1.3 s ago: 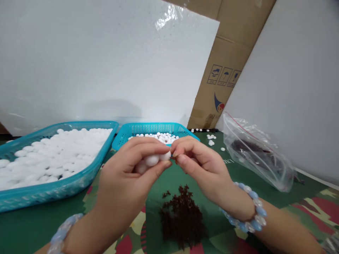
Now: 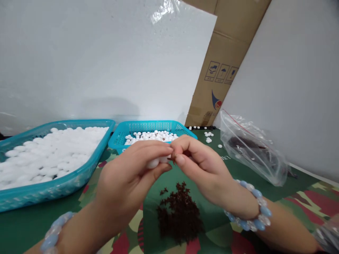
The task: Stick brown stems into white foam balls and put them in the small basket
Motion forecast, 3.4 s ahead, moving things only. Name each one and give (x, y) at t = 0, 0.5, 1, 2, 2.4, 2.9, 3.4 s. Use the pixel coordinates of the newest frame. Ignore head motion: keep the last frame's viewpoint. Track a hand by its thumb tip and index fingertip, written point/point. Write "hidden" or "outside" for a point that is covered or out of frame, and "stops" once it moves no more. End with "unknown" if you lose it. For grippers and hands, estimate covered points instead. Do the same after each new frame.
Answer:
white foam ball: (164, 159) (165, 161) (163, 159) (169, 166) (173, 169) (155, 154) (167, 164)
white foam ball: (153, 163) (149, 166) (147, 165) (153, 184) (154, 192) (144, 172) (155, 183)
small brown stem: (172, 158) (173, 162) (170, 162) (174, 174) hidden hidden hidden
left hand: (164, 160)/(176, 156) (162, 164)/(175, 159) (161, 162)/(170, 160) (167, 181)/(180, 164) (174, 182)/(190, 179) (154, 143)/(160, 152) (171, 147)/(176, 162)
right hand: (175, 156)/(178, 164) (173, 160)/(181, 166) (173, 162)/(178, 165) (176, 166)/(183, 176) (172, 170)/(182, 169) (162, 176)/(160, 154) (155, 174)/(155, 158)

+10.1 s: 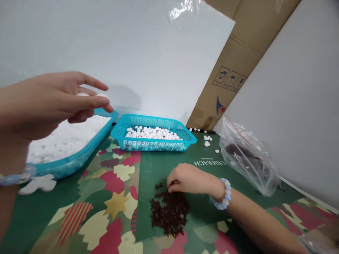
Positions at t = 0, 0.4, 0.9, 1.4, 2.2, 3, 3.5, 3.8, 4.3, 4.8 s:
white foam ball: hidden hidden (179, 137) (181, 135) (187, 131) (196, 135) (198, 137) (199, 136) (200, 137) (199, 139)
white foam ball: hidden (141, 120) (153, 130) (150, 129) (157, 125) (167, 130) (162, 120) (168, 125) (172, 128) (172, 129)
white foam ball: hidden hidden (133, 139) hidden hidden (148, 131) hidden hidden hidden (155, 131)
small brown stem: hidden hidden hidden hidden (168, 132) (175, 132) (177, 138) (177, 138) (179, 138) (179, 141)
right hand: (169, 189)/(168, 193) (170, 156)/(172, 162) (165, 141)/(163, 142) (186, 180)/(184, 185) (168, 129)/(168, 135) (175, 129)/(174, 134) (179, 135)/(175, 142) stops

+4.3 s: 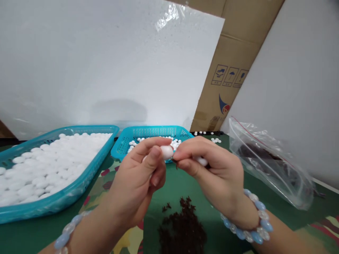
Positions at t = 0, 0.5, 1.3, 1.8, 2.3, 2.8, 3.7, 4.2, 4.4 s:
white foam ball: (202, 162) (202, 163) (201, 168) (201, 169) (196, 171) hidden hidden hidden hidden
white foam ball: (166, 152) (166, 156) (167, 161) (167, 166) (166, 169) (167, 176) (173, 184) (176, 196) hidden
white foam ball: hidden (145, 161) (145, 167) (145, 169) (142, 174) (144, 181) hidden hidden hidden
small brown stem: (176, 164) (177, 166) (177, 169) (176, 172) (175, 174) hidden hidden hidden hidden
left hand: (167, 144)/(172, 144) (168, 147)/(171, 145) (169, 154)/(173, 153) (171, 162)/(178, 159) (173, 171)/(172, 162) (179, 179)/(177, 171) unknown
right hand: (175, 157)/(173, 168) (175, 157)/(174, 166) (178, 165)/(178, 174) (176, 165)/(180, 179) (174, 166)/(180, 181) (175, 169)/(182, 188) (182, 175)/(160, 181) (181, 188)/(178, 215) unknown

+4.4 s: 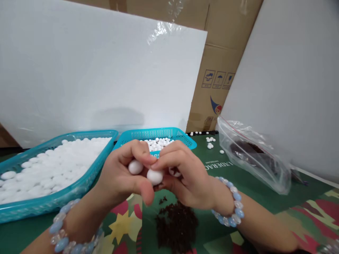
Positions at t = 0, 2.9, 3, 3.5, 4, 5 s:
white foam ball: (155, 176) (166, 196) (167, 196) (162, 198) (153, 179) (176, 139)
white foam ball: (136, 167) hidden hidden hidden outside (153, 144)
right hand: (160, 177)/(155, 179) (162, 206)/(163, 208) (162, 206)/(164, 209) (160, 211)/(158, 211) (139, 199)/(153, 193) (159, 148)/(164, 144)

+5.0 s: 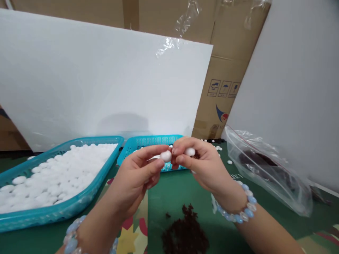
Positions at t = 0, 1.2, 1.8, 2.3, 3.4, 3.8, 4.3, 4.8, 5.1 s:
white foam ball: (190, 152) (190, 162) (190, 167) (189, 165) (193, 170) (194, 172) (192, 174) (186, 170) (188, 167)
white foam ball: (166, 156) (163, 163) (164, 167) (162, 173) (168, 179) (170, 182) (167, 174) (159, 159) (164, 160)
small brown stem: (173, 159) (173, 168) (173, 172) (173, 171) (178, 181) (179, 184) (174, 179) hidden hidden
left hand: (169, 157)/(170, 150) (171, 169)/(163, 156) (168, 172)/(173, 165) (168, 179)/(178, 170) (174, 189)/(176, 174) (180, 191)/(184, 176) (170, 179)/(178, 165) (156, 153)/(163, 149) (160, 151)/(168, 153)
right hand: (172, 160)/(177, 157) (172, 168)/(176, 169) (175, 173)/(176, 176) (173, 172)/(178, 174) (174, 172)/(183, 185) (177, 175)/(186, 189) (177, 171)/(170, 177) (169, 173)/(162, 164) (164, 176)/(163, 163)

